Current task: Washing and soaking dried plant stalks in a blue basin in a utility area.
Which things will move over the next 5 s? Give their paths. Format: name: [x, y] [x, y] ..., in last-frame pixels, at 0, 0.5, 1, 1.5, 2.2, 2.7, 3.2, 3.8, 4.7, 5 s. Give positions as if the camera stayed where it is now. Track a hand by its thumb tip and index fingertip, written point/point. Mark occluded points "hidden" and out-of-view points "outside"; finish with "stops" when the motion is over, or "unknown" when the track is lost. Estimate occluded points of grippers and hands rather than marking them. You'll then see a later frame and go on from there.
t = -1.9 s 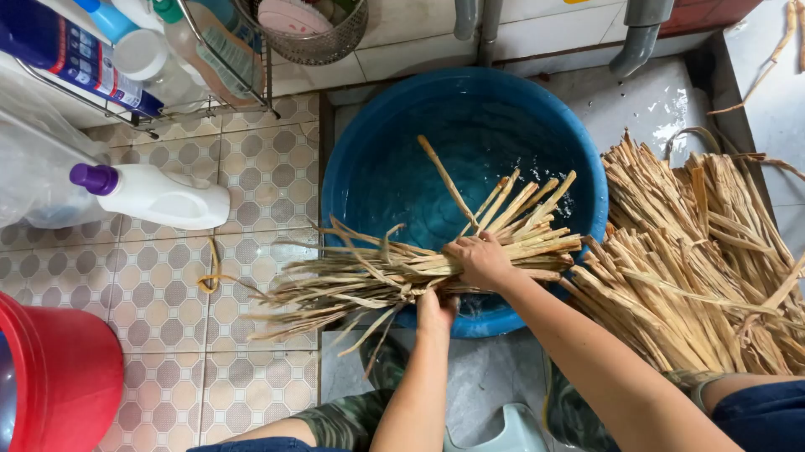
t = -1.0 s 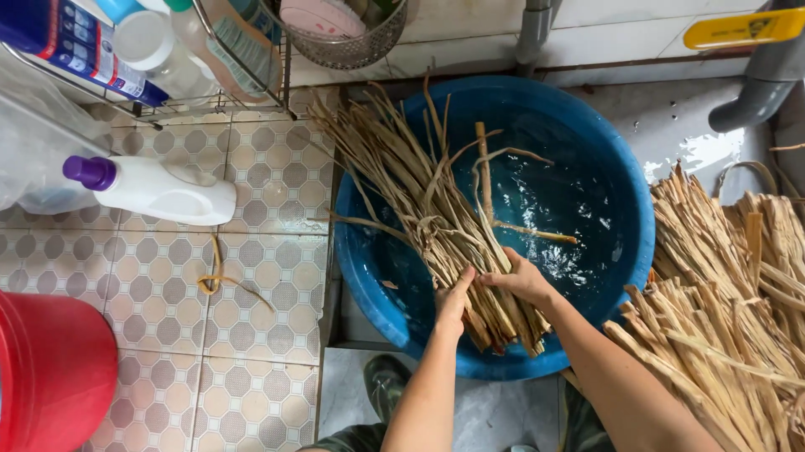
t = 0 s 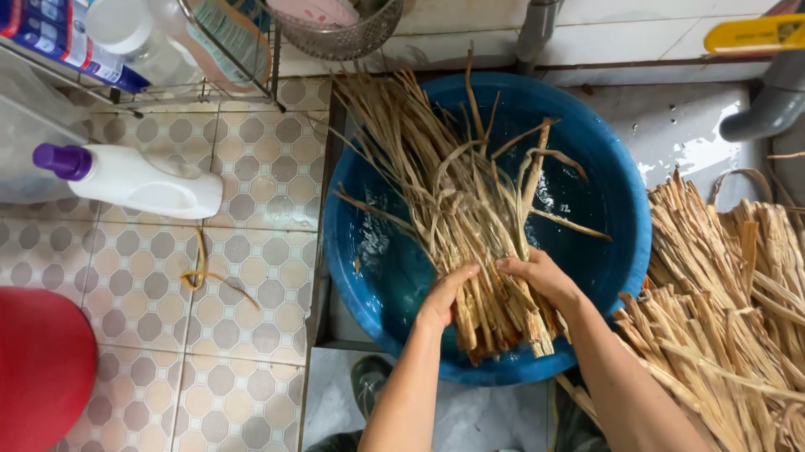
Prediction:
bundle of dried plant stalks: [459, 226] [472, 221] [461, 217] [469, 217] [458, 222] [464, 215] [414, 224] [442, 224] [431, 221] [440, 224]
bundle of dried plant stalks: hidden hidden hidden hidden hidden hidden [510, 205] [516, 216] [545, 193] [545, 193]
left hand: [475, 267]/[477, 264] [472, 255]/[472, 244] [478, 267]/[469, 267] [476, 272]/[465, 272] [467, 273]/[465, 269] [472, 273]/[472, 271] [446, 273]/[442, 268] [475, 283]/[475, 281] [444, 261]/[465, 256] [450, 266]/[468, 251]
right hand: [499, 265]/[502, 261] [514, 251]/[518, 243] [484, 278]/[498, 272] [505, 275]/[503, 279] [505, 227]/[527, 228] [489, 259]/[505, 231] [523, 259]/[531, 242] [516, 265]/[523, 270] [448, 280]/[475, 253] [436, 289]/[466, 258]

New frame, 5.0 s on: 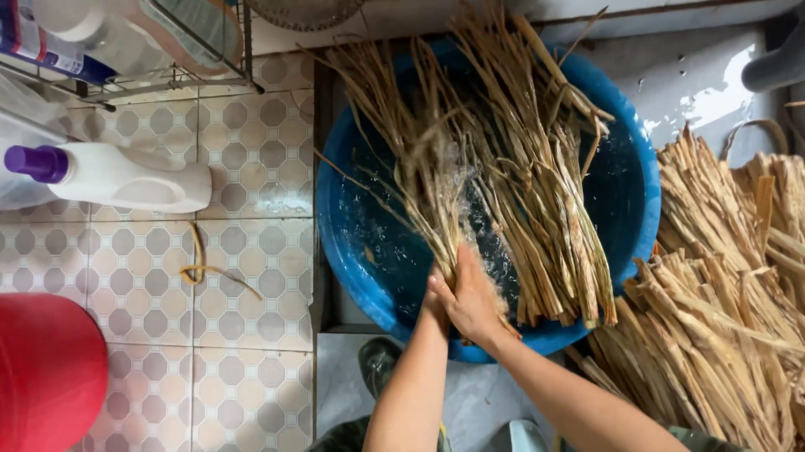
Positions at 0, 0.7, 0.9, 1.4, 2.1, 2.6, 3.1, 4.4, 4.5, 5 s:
bundle of dried plant stalks: [434, 207] [437, 187] [432, 188] [422, 193] [432, 199] [428, 200] [424, 202] [459, 261] [472, 277] [481, 296]
left hand: [447, 250]/[466, 232] [441, 237]/[458, 230] [436, 240]/[446, 228] [443, 248]/[454, 230] [445, 251]/[457, 250] [410, 216]/[409, 204] [443, 231]/[463, 229] [409, 224]/[452, 231] [400, 246]/[421, 216] [435, 238]/[450, 235]
right hand: [433, 278]/[464, 242] [441, 264]/[460, 233] [474, 244]/[477, 261] [430, 272]/[459, 241] [462, 278]/[471, 248] [452, 220]/[473, 213] [424, 246]/[454, 213] [423, 227]/[437, 221] [412, 250]/[432, 220] [449, 234]/[461, 222]

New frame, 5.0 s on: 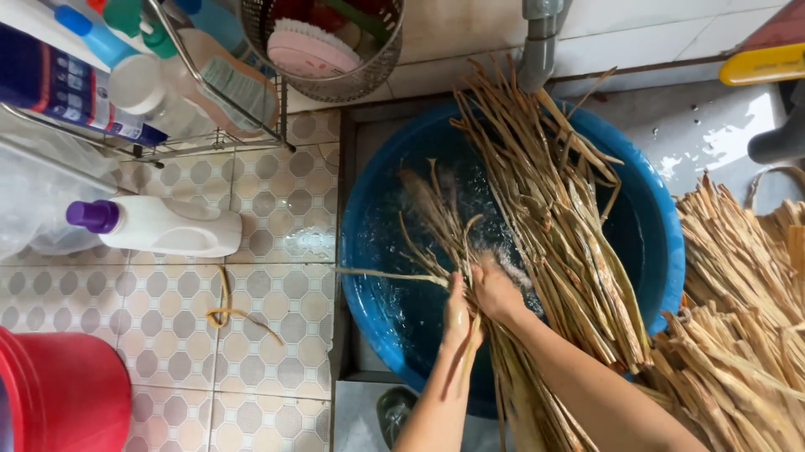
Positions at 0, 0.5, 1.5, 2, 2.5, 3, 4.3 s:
bundle of dried plant stalks: [497, 326] [507, 330] [507, 330] [483, 319] [473, 323] [485, 304] [476, 223]
left hand: [450, 269]/[465, 266] [422, 266]/[450, 277] [398, 260]/[420, 251] [449, 286]/[470, 284] [450, 266]/[455, 246] [487, 296]/[483, 304] [488, 318]/[479, 309]
right hand: [463, 265]/[476, 253] [492, 234]/[494, 233] [503, 217]/[503, 222] [468, 285]/[477, 291] [445, 289]/[463, 250] [486, 314]/[509, 311] [501, 307]/[525, 286]

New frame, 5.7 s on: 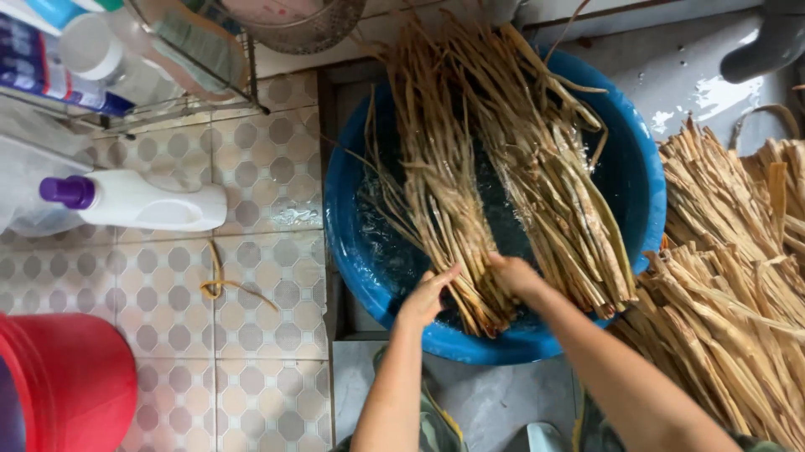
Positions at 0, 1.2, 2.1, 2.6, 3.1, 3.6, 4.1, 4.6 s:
bundle of dried plant stalks: [447, 201] [449, 197] [454, 196] [446, 193] [461, 192] [453, 192] [442, 196] [452, 196]
left hand: [456, 265]/[461, 262] [462, 263]/[452, 272] [417, 240]/[414, 250] [454, 247]/[470, 255] [419, 253]/[394, 238] [441, 288]/[431, 289] [451, 240]/[467, 246] [462, 265]/[466, 265]
right hand: [489, 254]/[492, 278] [513, 252]/[511, 249] [501, 229]/[517, 220] [462, 256]/[464, 236] [527, 221]/[517, 219] [511, 237]/[516, 237] [462, 260]/[465, 262] [497, 266]/[502, 253]

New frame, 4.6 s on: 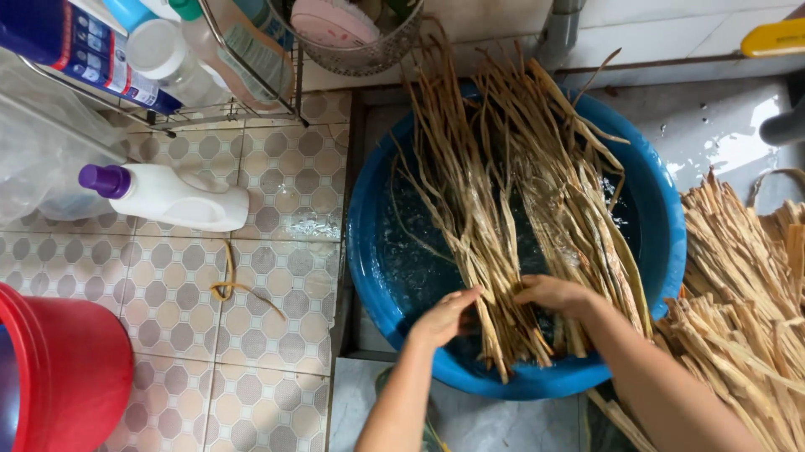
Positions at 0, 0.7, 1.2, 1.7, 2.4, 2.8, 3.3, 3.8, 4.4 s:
bundle of dried plant stalks: [472, 220] [455, 232] [467, 239] [463, 235] [477, 248] [477, 280] [499, 280] [476, 184] [469, 223]
left hand: [476, 287]/[478, 289] [461, 246]/[471, 239] [485, 292]/[471, 287] [496, 262]/[499, 265] [439, 268]/[419, 280] [474, 293]/[478, 297] [495, 256]/[495, 260] [492, 202]/[482, 186] [489, 291]/[492, 286]
right hand: [512, 292]/[516, 280] [455, 272]/[467, 251] [516, 271]/[525, 264] [497, 271]/[498, 274] [524, 255]/[534, 245] [469, 322]/[479, 306] [487, 285]/[507, 265] [475, 231]/[498, 185] [470, 310]/[478, 281]

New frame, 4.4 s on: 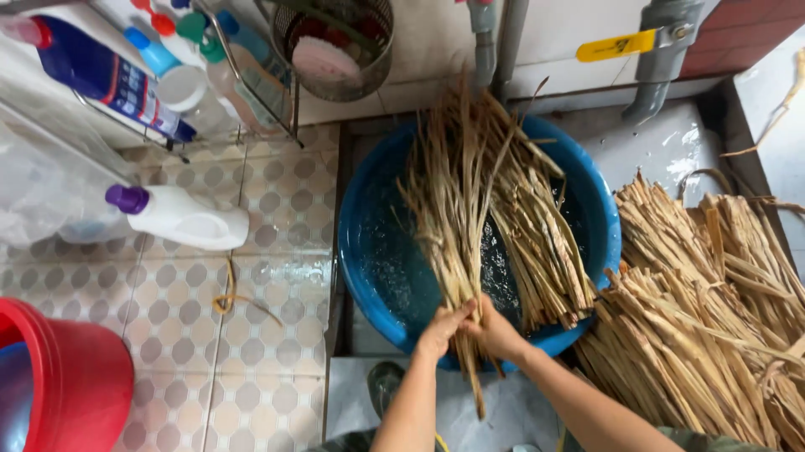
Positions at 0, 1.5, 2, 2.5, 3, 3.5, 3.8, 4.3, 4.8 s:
bundle of dried plant stalks: [453, 245] [518, 165] [518, 159] [523, 178] [547, 256] [535, 207] [572, 273] [529, 247] [518, 276]
left hand: [473, 304]/[476, 301] [545, 133]/[550, 133] [549, 136]/[557, 136] [552, 161]/[561, 168] [566, 334]/[540, 338] [555, 241]/[549, 240] [569, 362]/[545, 361] [529, 308]/[519, 296] [518, 347]/[507, 332]
right hand: [457, 322]/[464, 297] [707, 147]/[674, 148] [699, 143]/[670, 148] [668, 150]/[628, 157] [525, 174]/[545, 159] [580, 165]/[544, 195] [571, 158]/[564, 154] [539, 173]/[565, 158] [597, 143]/[597, 134]

